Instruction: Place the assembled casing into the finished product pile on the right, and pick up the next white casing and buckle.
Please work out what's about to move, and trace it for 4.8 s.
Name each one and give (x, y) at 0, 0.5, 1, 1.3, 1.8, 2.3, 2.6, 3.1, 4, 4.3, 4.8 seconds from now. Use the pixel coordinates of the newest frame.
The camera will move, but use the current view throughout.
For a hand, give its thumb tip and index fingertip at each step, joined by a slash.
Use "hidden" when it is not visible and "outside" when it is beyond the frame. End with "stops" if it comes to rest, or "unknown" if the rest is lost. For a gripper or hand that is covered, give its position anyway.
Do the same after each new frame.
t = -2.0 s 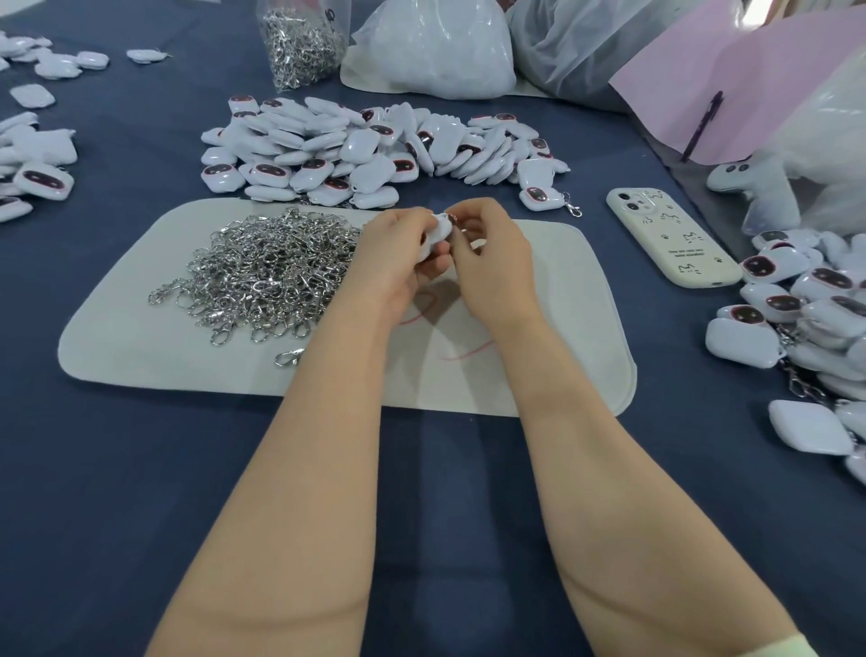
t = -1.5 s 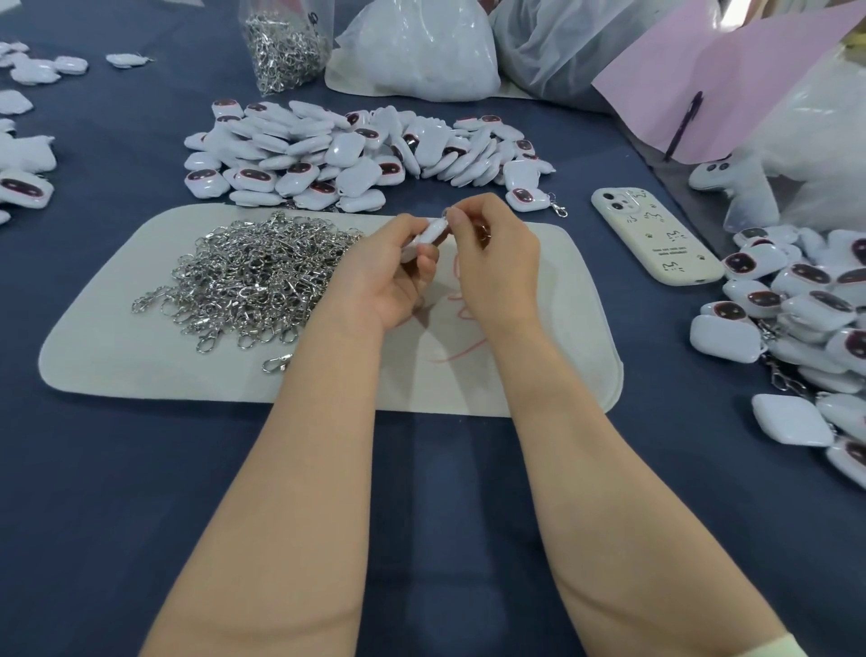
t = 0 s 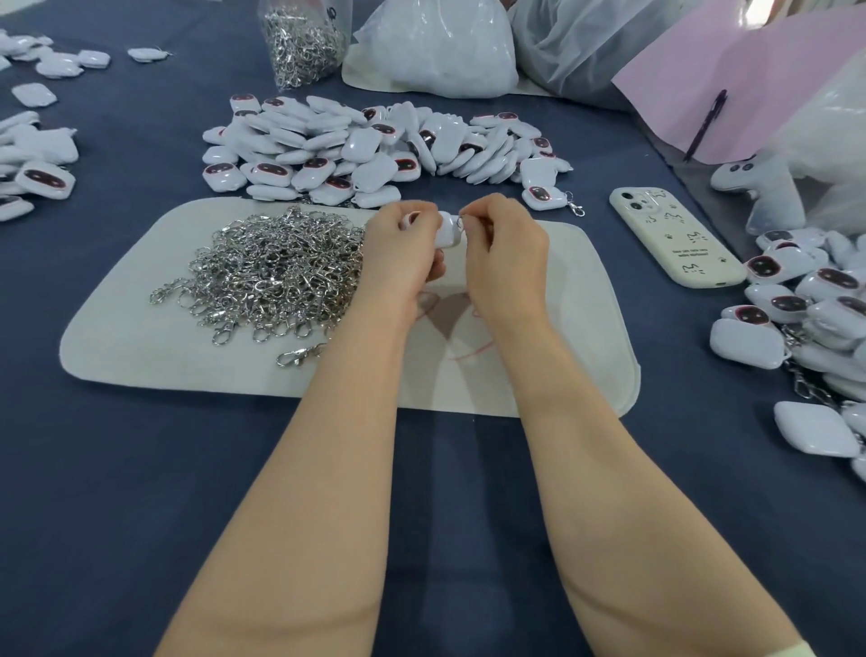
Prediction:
white plastic casing: (437, 229) (434, 205) (434, 220) (433, 219) (442, 220) (442, 204) (430, 216) (437, 216) (421, 212) (456, 213) (712, 211)
metal keychain buckle: (461, 228) (464, 203) (461, 205) (458, 207) (465, 209) (485, 229) (451, 211) (461, 198) (443, 243) (484, 272) (702, 288)
left hand: (431, 220)/(439, 209) (429, 200)/(434, 186) (433, 212)/(433, 213) (432, 209)/(437, 210) (433, 206)/(436, 199) (452, 200)/(464, 178) (420, 207)/(423, 205) (431, 205)/(432, 209) (422, 199)/(427, 190) (444, 202)/(439, 201) (717, 206)/(721, 194)
right hand: (478, 219)/(465, 219) (458, 222)/(452, 211) (461, 214)/(461, 205) (459, 217)/(456, 204) (478, 211)/(466, 204) (478, 222)/(462, 221) (459, 218)/(447, 206) (471, 202)/(462, 199) (496, 211)/(481, 195) (465, 212)/(462, 211) (735, 212)/(732, 220)

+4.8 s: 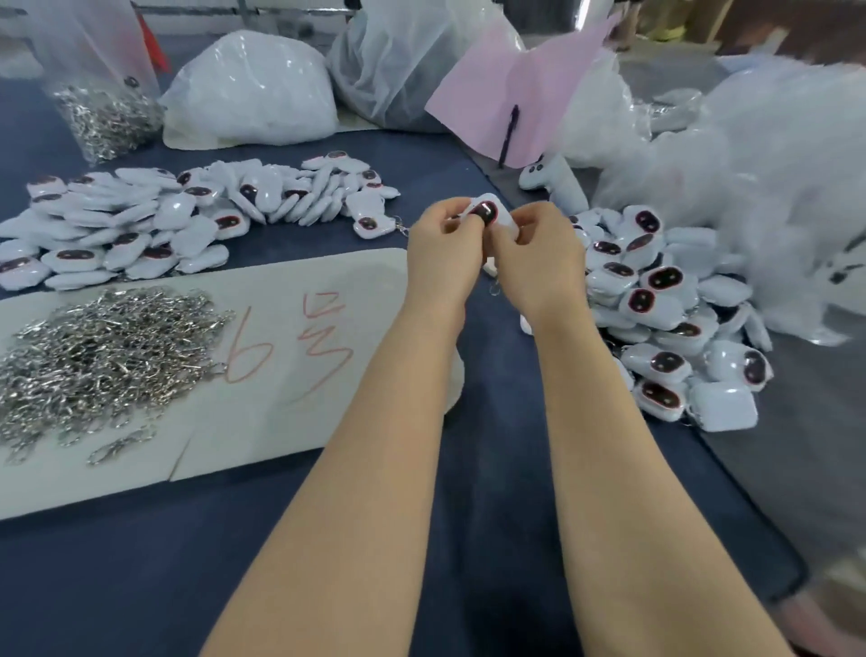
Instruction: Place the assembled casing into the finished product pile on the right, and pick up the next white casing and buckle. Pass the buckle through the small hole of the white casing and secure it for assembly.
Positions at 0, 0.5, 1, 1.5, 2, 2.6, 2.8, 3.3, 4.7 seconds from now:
white plastic casing: (490, 217) (606, 250) (573, 264) (543, 277) stops
white plastic casing: hidden hidden hidden hidden (262, 198) (247, 227) (196, 247) (166, 255) (169, 276)
metal keychain buckle: hidden hidden hidden hidden hidden hidden hidden (243, 319) (254, 277)
small tangle of metal buckles: hidden hidden hidden hidden hidden hidden hidden (156, 348) (185, 363)
left hand: (483, 215)/(485, 204) (584, 253)/(599, 264) (470, 207)/(479, 202) (233, 212)/(245, 187) (243, 197)/(252, 194) (271, 238)/(285, 228) (192, 248)/(212, 247) (131, 255)/(148, 246) (209, 266)/(207, 253)
right hand: (496, 217)/(502, 222) (606, 252)/(614, 226) (505, 204)/(498, 186) (280, 208)/(276, 180) (250, 195)/(260, 183) (280, 250)/(257, 222) (291, 277)/(277, 261) (234, 325)/(221, 321) (274, 272)/(257, 240)

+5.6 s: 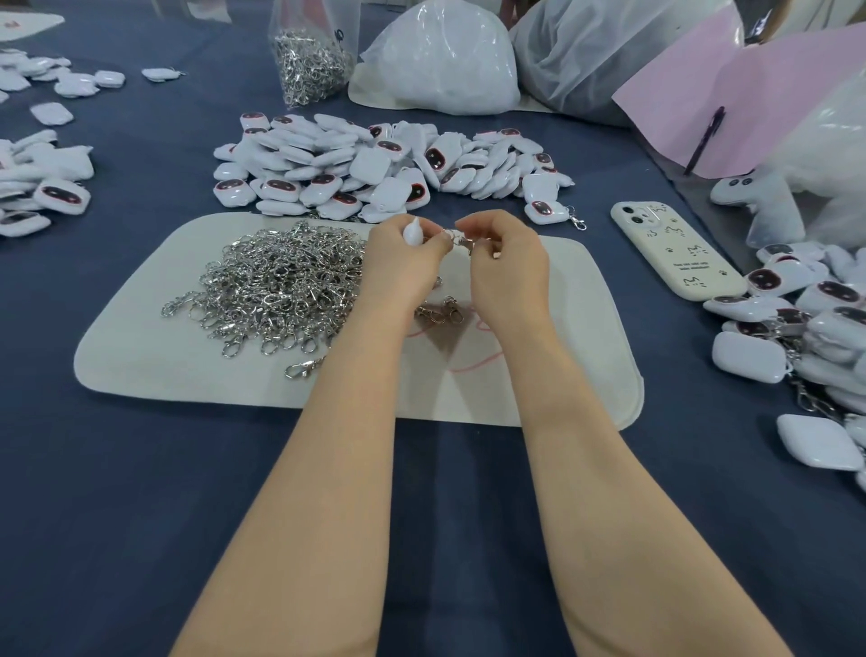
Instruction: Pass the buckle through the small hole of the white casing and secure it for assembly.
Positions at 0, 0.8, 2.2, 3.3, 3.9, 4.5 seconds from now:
white plastic casing: (413, 233) (420, 226) (429, 230) (430, 234) stops
left hand: (446, 240)/(446, 237) (439, 228)/(444, 216) (443, 226)/(452, 228) (445, 227)/(451, 229) (445, 228)/(450, 231) (454, 244)/(459, 244)
right hand: (489, 245)/(458, 225) (464, 239)/(455, 228) (465, 234)/(466, 228) (463, 238)/(465, 229) (464, 241)/(466, 233) (474, 245)/(470, 238)

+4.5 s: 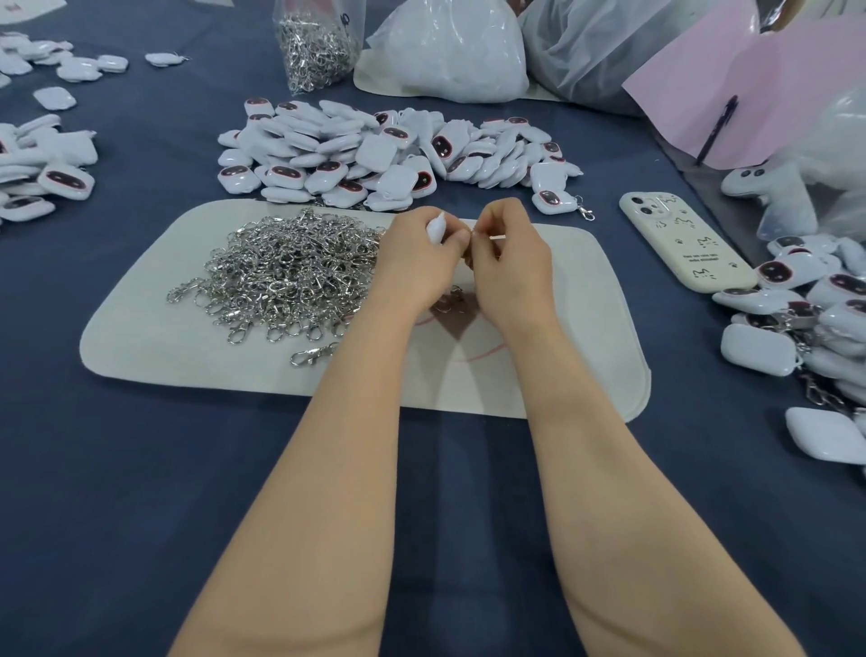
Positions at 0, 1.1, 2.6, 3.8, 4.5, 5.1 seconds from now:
metal keychain buckle: (471, 240) (462, 224) (462, 232) (455, 231) (478, 216) (464, 226)
left hand: (461, 232)/(466, 232) (447, 216)/(449, 219) (447, 219)/(448, 220) (446, 225)/(452, 231) (418, 199)/(444, 202) (451, 218)/(455, 226)

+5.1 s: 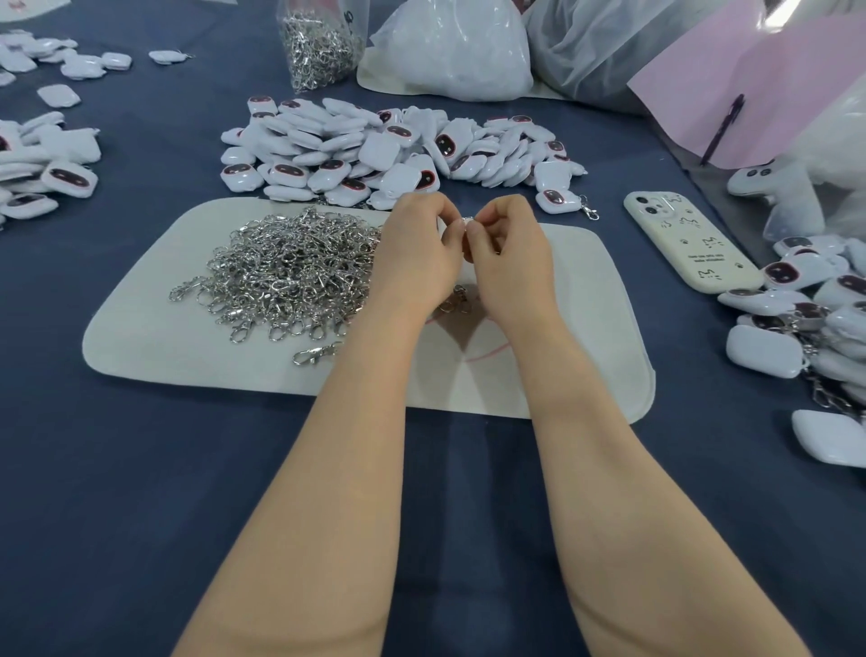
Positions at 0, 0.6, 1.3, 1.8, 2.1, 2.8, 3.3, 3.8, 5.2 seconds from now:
metal keychain buckle: (467, 225) (468, 223) (470, 221) (470, 223) (464, 231) (475, 236) (470, 235) (460, 241) (460, 227)
left hand: (454, 217)/(458, 226) (455, 215)/(458, 222) (455, 215)/(458, 220) (455, 215)/(456, 220) (449, 218)/(452, 224) (457, 218)/(444, 193) (458, 234)/(459, 209) (448, 236)/(445, 216) (438, 221)/(444, 201)
right hand: (476, 226)/(478, 221) (476, 224)/(476, 218) (475, 223)/(481, 217) (476, 225)/(480, 218) (468, 233)/(474, 228) (488, 235)/(486, 232) (481, 237)/(479, 232) (470, 245)/(465, 243) (481, 223)/(469, 222)

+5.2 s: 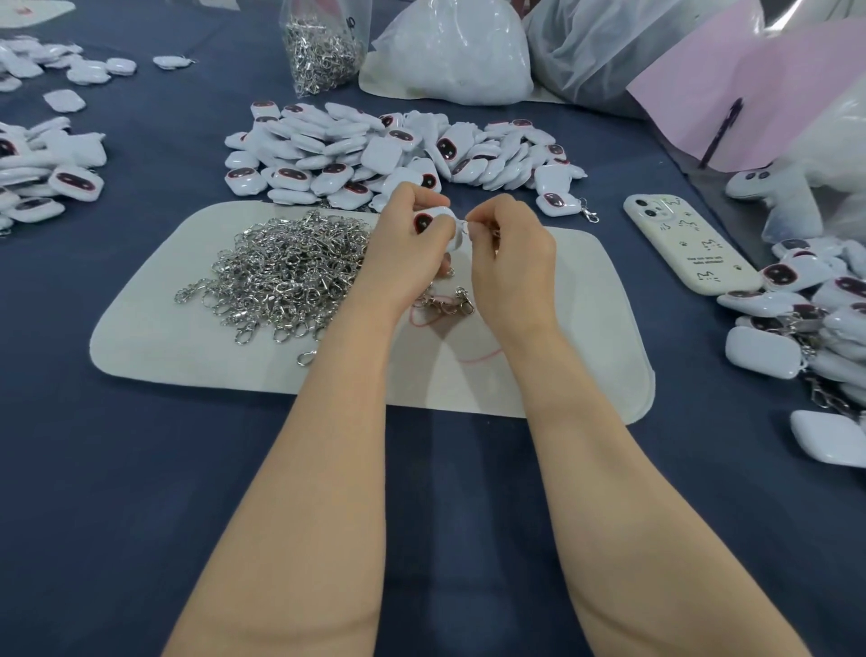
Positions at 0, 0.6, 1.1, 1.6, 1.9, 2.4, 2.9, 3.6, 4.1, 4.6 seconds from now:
metal keychain buckle: (461, 230) (464, 234) (459, 229) (484, 238) (470, 237) (464, 236) (465, 236) (470, 230) (467, 224) (460, 228)
left hand: (440, 224)/(445, 204) (447, 231)/(443, 213) (435, 230)/(433, 216) (441, 234)/(457, 202) (468, 230)/(467, 236) (458, 221)/(458, 229) (454, 221)/(457, 228) (456, 225)/(463, 229) (455, 222)/(461, 225) (447, 220)/(455, 223)
right hand: (482, 226)/(470, 225) (480, 228)/(466, 227) (465, 229)/(462, 218) (499, 225)/(487, 213) (486, 231)/(467, 220) (473, 232)/(472, 222) (472, 231)/(473, 224) (476, 234)/(476, 226) (474, 228)/(475, 221) (471, 231)/(468, 223)

